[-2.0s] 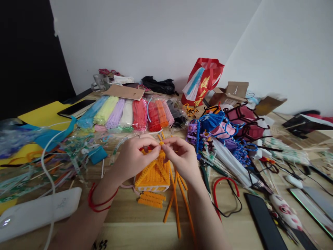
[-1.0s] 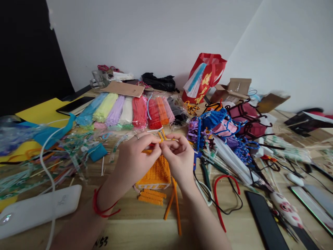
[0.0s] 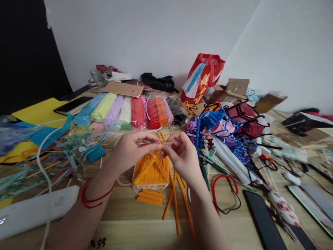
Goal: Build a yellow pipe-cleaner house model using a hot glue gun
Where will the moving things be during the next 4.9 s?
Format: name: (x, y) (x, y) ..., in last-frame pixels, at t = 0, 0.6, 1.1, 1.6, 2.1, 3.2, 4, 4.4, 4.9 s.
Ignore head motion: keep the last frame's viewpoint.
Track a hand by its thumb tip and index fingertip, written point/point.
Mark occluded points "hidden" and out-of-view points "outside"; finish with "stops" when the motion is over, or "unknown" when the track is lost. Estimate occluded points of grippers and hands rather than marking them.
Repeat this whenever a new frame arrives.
small orange-yellow pipe-cleaner piece: (162, 144) (164, 139) (164, 142) (163, 147) (161, 144) hidden (163, 145) (159, 151) (163, 149)
left hand: (160, 145)/(160, 143) (158, 141)/(159, 143) (161, 144)/(167, 140) (161, 151)/(168, 145) (161, 149)/(165, 142) (164, 149)/(163, 145) (166, 151)/(167, 141) (160, 155)/(166, 151) (159, 154)/(166, 149)
right hand: (162, 146)/(167, 143) (163, 141)/(162, 143) (165, 144)/(161, 149) (163, 147)/(163, 154) (164, 149)/(158, 149) (163, 152)/(162, 152) (164, 147)/(171, 141) (160, 151)/(159, 140) (166, 149)/(161, 139)

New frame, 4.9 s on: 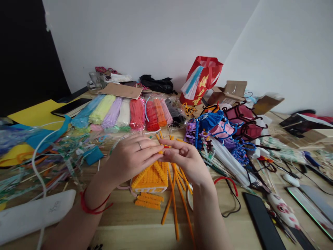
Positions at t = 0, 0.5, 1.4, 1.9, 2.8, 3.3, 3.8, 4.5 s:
small orange-yellow pipe-cleaner piece: (161, 152) (161, 150) (162, 145) (163, 145) (162, 151) (162, 152) (161, 153) (159, 151)
left hand: (157, 157)/(165, 152) (152, 150)/(162, 147) (159, 146)/(169, 142) (157, 146)/(161, 146) (160, 154)/(160, 156) (158, 156)/(164, 148) (157, 156)/(165, 155) (156, 154)/(156, 158)
right hand: (164, 152)/(159, 142) (174, 142)/(170, 141) (162, 147)/(157, 151) (161, 149)/(157, 150) (164, 153)/(163, 156) (165, 153)/(164, 157) (163, 152)/(163, 156) (160, 151)/(157, 156)

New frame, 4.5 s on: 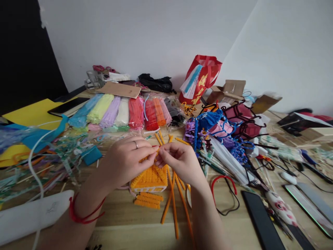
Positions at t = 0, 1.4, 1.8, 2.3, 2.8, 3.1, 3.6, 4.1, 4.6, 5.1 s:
small orange-yellow pipe-cleaner piece: (158, 151) (161, 145) (159, 144) stops
left hand: (156, 153)/(155, 157) (154, 147)/(160, 145) (154, 147)/(159, 145) (153, 146)/(158, 146) (153, 145)/(158, 145) (152, 144)/(157, 144) (152, 144)/(154, 144) (155, 144)/(157, 145) stops
right hand: (159, 150)/(157, 155) (161, 144)/(161, 149) (161, 143)/(158, 150) (160, 143)/(159, 151) (159, 143)/(160, 149) (159, 144)/(159, 149) (160, 147)/(157, 148) (163, 147)/(158, 147) (161, 146)/(160, 149) (159, 148)/(157, 150)

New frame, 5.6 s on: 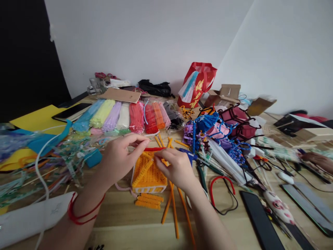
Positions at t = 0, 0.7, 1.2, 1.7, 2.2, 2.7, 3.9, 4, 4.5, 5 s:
small orange-yellow pipe-cleaner piece: (155, 151) (151, 161) (154, 160) (155, 160) hidden hidden hidden hidden hidden hidden
blue hot glue gun: (190, 156) (190, 156) (190, 156) (190, 156) (190, 156) (190, 156) (190, 154) (192, 153) (200, 131) (199, 140)
left hand: (147, 143)/(149, 144) (147, 165)/(149, 157) (150, 161)/(153, 160) (151, 160)/(152, 160) (152, 163)/(153, 160) (150, 159)/(154, 160) (154, 159)/(150, 162) (154, 159)/(150, 162) (152, 159)/(151, 163) (151, 157)/(150, 158)
right hand: (158, 158)/(154, 157) (157, 165)/(150, 162) (155, 166)/(156, 160) (154, 167)/(157, 160) (155, 170)/(149, 161) (154, 169)/(150, 162) (186, 158)/(195, 162) (188, 157)/(195, 161) (190, 140)/(197, 139) (192, 150)/(197, 149)

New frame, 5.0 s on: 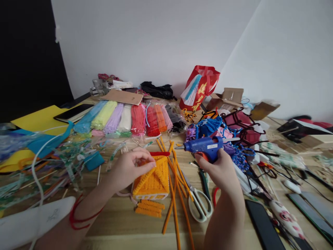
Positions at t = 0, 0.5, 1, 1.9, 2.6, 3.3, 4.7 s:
blue hot glue gun: (204, 146) (180, 154) stops
left hand: (153, 163)/(153, 163) (141, 150)/(141, 150) (142, 151)/(142, 151) (144, 153)/(144, 153) (145, 154)/(144, 154) stops
right hand: (196, 156)/(202, 156) (186, 166)/(187, 163) (189, 167)/(191, 167) (190, 167)/(190, 167) (190, 167)/(191, 168) stops

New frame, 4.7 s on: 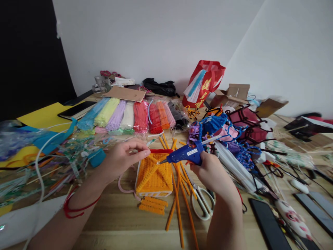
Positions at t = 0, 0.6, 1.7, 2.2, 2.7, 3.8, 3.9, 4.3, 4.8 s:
blue hot glue gun: (186, 153) (186, 153) (187, 153) (203, 144) (191, 149) (197, 160) (196, 159) (192, 157) (192, 157)
left hand: (149, 152)/(148, 153) (150, 152)/(149, 154) (149, 151)/(149, 153) (154, 154)/(154, 155) (148, 148)/(147, 148) (152, 152)/(152, 153) (153, 153)/(153, 153) (160, 161)/(160, 160) (159, 161)/(159, 161)
right hand: (195, 166)/(196, 167) (195, 165)/(196, 168) (194, 165)/(198, 168) (198, 158)/(200, 157) (187, 162)/(196, 162) (193, 163)/(195, 167) unknown

